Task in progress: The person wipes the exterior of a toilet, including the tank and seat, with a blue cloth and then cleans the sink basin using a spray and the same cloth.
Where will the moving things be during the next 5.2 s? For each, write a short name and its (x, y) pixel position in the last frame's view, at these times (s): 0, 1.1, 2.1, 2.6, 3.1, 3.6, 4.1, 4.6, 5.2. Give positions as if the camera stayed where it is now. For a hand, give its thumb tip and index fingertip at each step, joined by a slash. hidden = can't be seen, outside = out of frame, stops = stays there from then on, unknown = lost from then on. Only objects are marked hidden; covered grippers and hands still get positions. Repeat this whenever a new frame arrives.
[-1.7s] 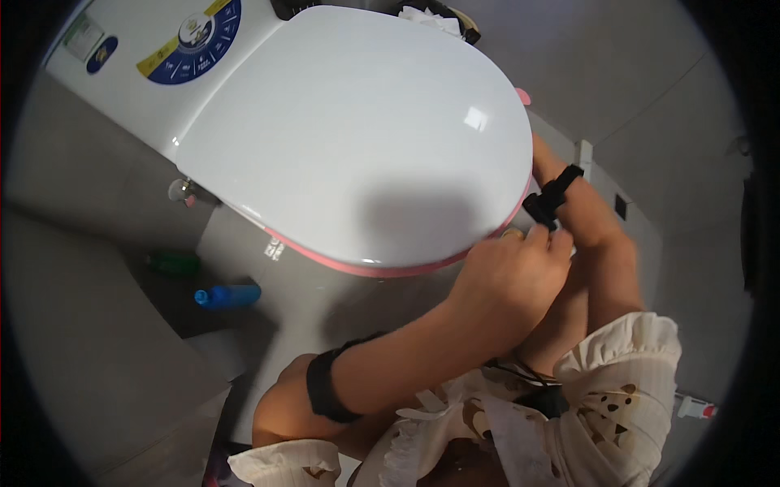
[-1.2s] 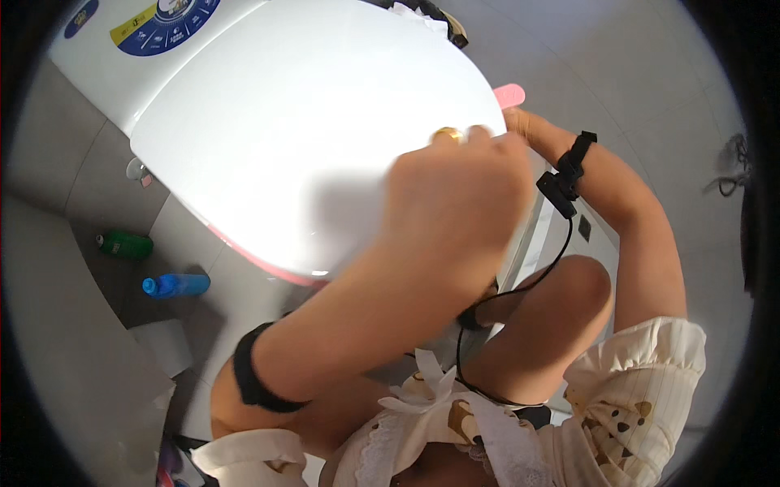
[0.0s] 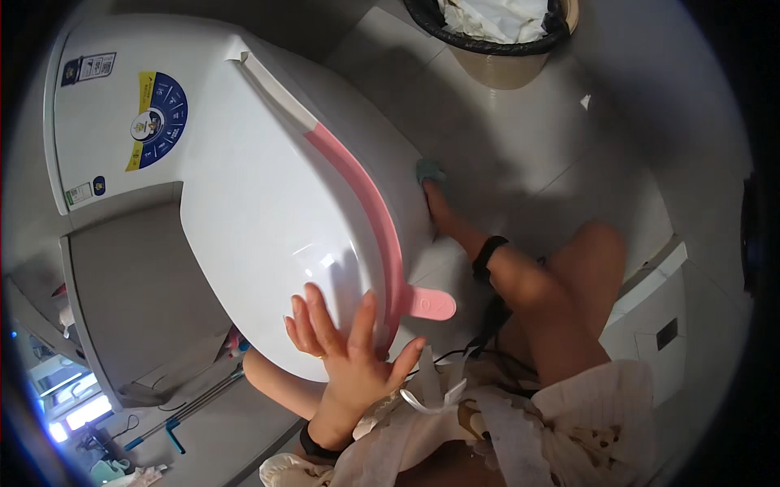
blue-green cleaning cloth: (429, 170) hidden (392, 152) (391, 156) (353, 130) (380, 129) (303, 74) (355, 94) (312, 72)
left hand: (420, 336)/(365, 292) (463, 353)/(411, 299) (375, 344)/(303, 303) (273, 353)/(246, 302) (277, 326)/(260, 288) (279, 307)/(262, 284) (288, 294)/(269, 278) (282, 306)/(271, 286) (287, 306)/(272, 290)
right hand: (423, 177)/(416, 183) (350, 180)/(376, 155) (390, 163)/(386, 170) (385, 168)/(385, 171) (350, 166)/(345, 128) (377, 135)/(380, 145) (291, 106)/(286, 79) (341, 101)/(348, 109) (302, 79)/(302, 86)

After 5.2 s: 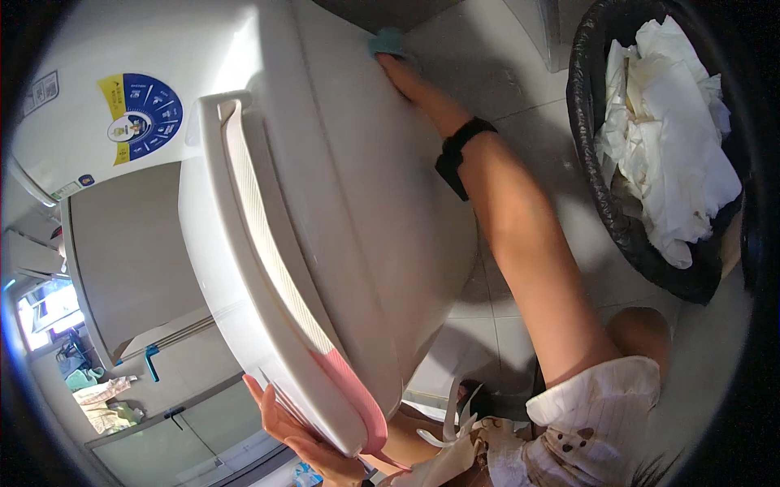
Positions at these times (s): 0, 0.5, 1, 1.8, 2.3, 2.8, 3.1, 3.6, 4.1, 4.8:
blue-green cleaning cloth: (388, 43) (452, 157) (451, 264) (329, 25) (401, 163) (470, 313) (464, 254) (471, 236) (414, 298) (450, 262)
left hand: (282, 440)/(268, 384) (289, 444)/(264, 378) (298, 454)/(269, 388) unknown
right hand: (371, 51)/(370, 53) (440, 172)/(440, 174) (441, 298)/(431, 250) (312, 8)/(306, 14) (389, 219)/(381, 190) (399, 335)/(389, 311) (437, 279)/(436, 252) (448, 252)/(453, 231) (353, 353)/(356, 330) (417, 280)/(435, 253)

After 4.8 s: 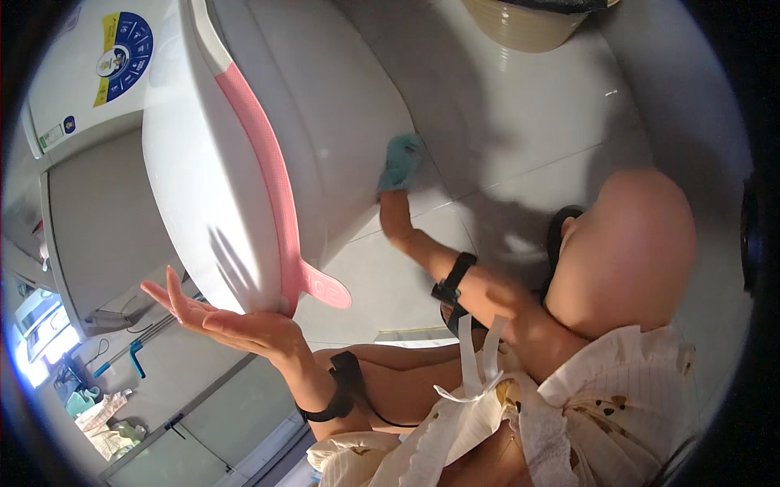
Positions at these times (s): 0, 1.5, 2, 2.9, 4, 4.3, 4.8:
blue-green cleaning cloth: (401, 162) (329, 120) (361, 69) (343, 107) (281, 90) (248, 39) outside
left hand: (202, 329)/(171, 272) (195, 323)/(168, 266) (200, 327)/(169, 272) (189, 330)/(168, 273) (215, 345)/(205, 337) (193, 324)/(191, 309) (210, 315)/(209, 292)
right hand: (372, 185)/(385, 158) (307, 186)/(289, 145) (344, 79)/(354, 69) (319, 155)/(332, 85) (282, 133)/(264, 116) (239, 75)/(234, 83) (225, 8)/(227, 6)

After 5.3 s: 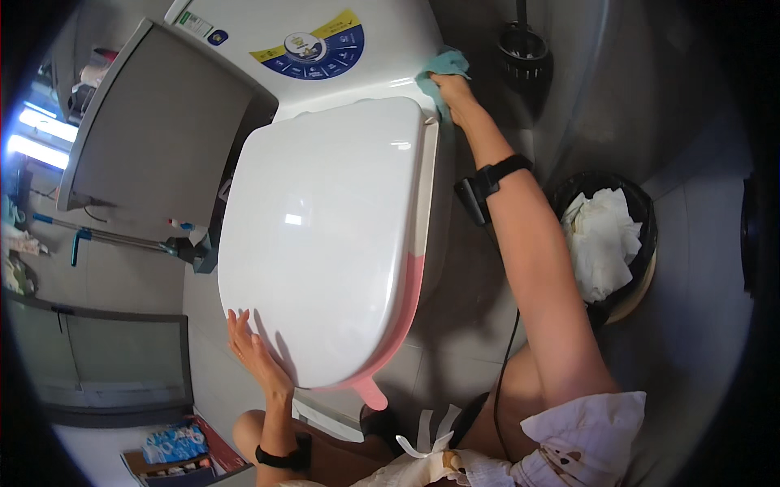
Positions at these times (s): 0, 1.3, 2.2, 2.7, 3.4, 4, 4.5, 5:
blue-green cleaning cloth: (441, 68) hidden (326, 356) (307, 355) (335, 341) (262, 274) (339, 334) (275, 278)
white toilet lid: (319, 237) (319, 237) (319, 237) (319, 237) (319, 237) (319, 237) (319, 237) (291, 249)
toilet seat with pink cover: (414, 274) (414, 274) (414, 274) (414, 274) (414, 274) (414, 274) (414, 274) (328, 246)
left hand: (253, 335)/(246, 313) (243, 348)/(231, 315) (320, 339)/(331, 340) (328, 372)/(331, 348) (342, 340)/(314, 320) (255, 282)/(270, 261) (348, 348)/(324, 319) (279, 281)/(277, 272)
right hand: (425, 70)/(423, 71) (438, 252)/(429, 232) (318, 349)/(320, 342) (300, 373)/(303, 375) (326, 426)/(326, 406) (303, 406)/(288, 385) (321, 367)/(275, 342) (320, 360)/(250, 347)

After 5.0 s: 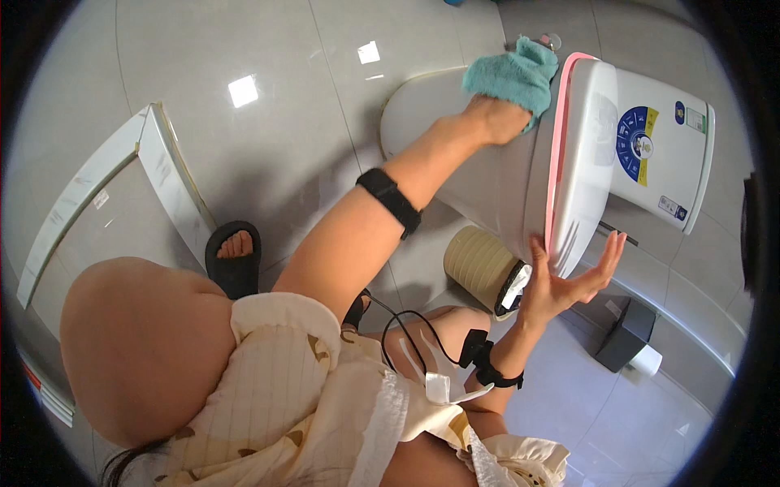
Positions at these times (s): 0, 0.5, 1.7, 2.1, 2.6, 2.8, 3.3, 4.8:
blue-green cleaning cloth: (514, 75) (525, 55) (497, 91) (494, 96) (495, 102) (475, 131) (516, 73) (435, 80)
toilet seat with pink cover: (556, 158) (578, 151) (556, 154) (569, 172) (547, 160) stops
left hand: (529, 98)/(534, 93) (544, 71)/(544, 79) (519, 105)/(524, 106) (516, 111)/(521, 112) (514, 119)/(524, 103) (509, 176)/(514, 138) (537, 89)/(547, 72) (457, 97)/(452, 90)
right hand: (538, 236)/(613, 232) (557, 237)/(627, 232) (544, 248)/(578, 225) (565, 254)/(593, 233) (537, 247)/(570, 223) (516, 243)/(560, 223) (533, 259)/(562, 235) (532, 258)/(564, 234)

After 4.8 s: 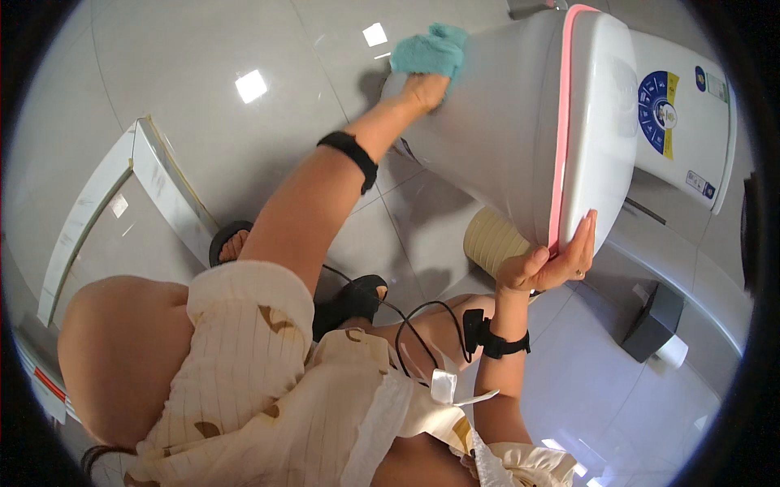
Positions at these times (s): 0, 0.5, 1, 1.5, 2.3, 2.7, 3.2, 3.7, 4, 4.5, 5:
blue-green cleaning cloth: (430, 54) (419, 159) (516, 35) (591, 142) (605, 132) (576, 43) (603, 162) (614, 201) (667, 227) (713, 203) (698, 189)
white toilet lid: (601, 131) (601, 131) (601, 131) (601, 131) (601, 131) (601, 131) (601, 131) (617, 128) (667, 143) (672, 109) (650, 105)
toilet seat with pink cover: (562, 134) (562, 134) (562, 134) (562, 134) (562, 134) (562, 134) (562, 134) (562, 134) (562, 134) (562, 134) (602, 136)
left hand: (457, 69)/(450, 62) (455, 147)/(456, 142) (518, 39)/(537, 25) (571, 185)/(586, 155) (550, 68)/(519, 56) (546, 55)/(533, 66) (540, 54)/(534, 61) (611, 65)/(587, 64) (703, 86)/(688, 76) (653, 61)/(638, 36) (566, 44)/(543, 2)
right hand: (548, 246)/(584, 216) (557, 246)/(593, 210) (588, 284)/(605, 253) (609, 227)/(628, 199) (602, 124)/(613, 119) (564, 33)/(571, 3) (594, 163)/(610, 142) (609, 213)/(621, 178) (653, 244)/(681, 241) (721, 223)/(728, 215) (723, 211)/(728, 209)

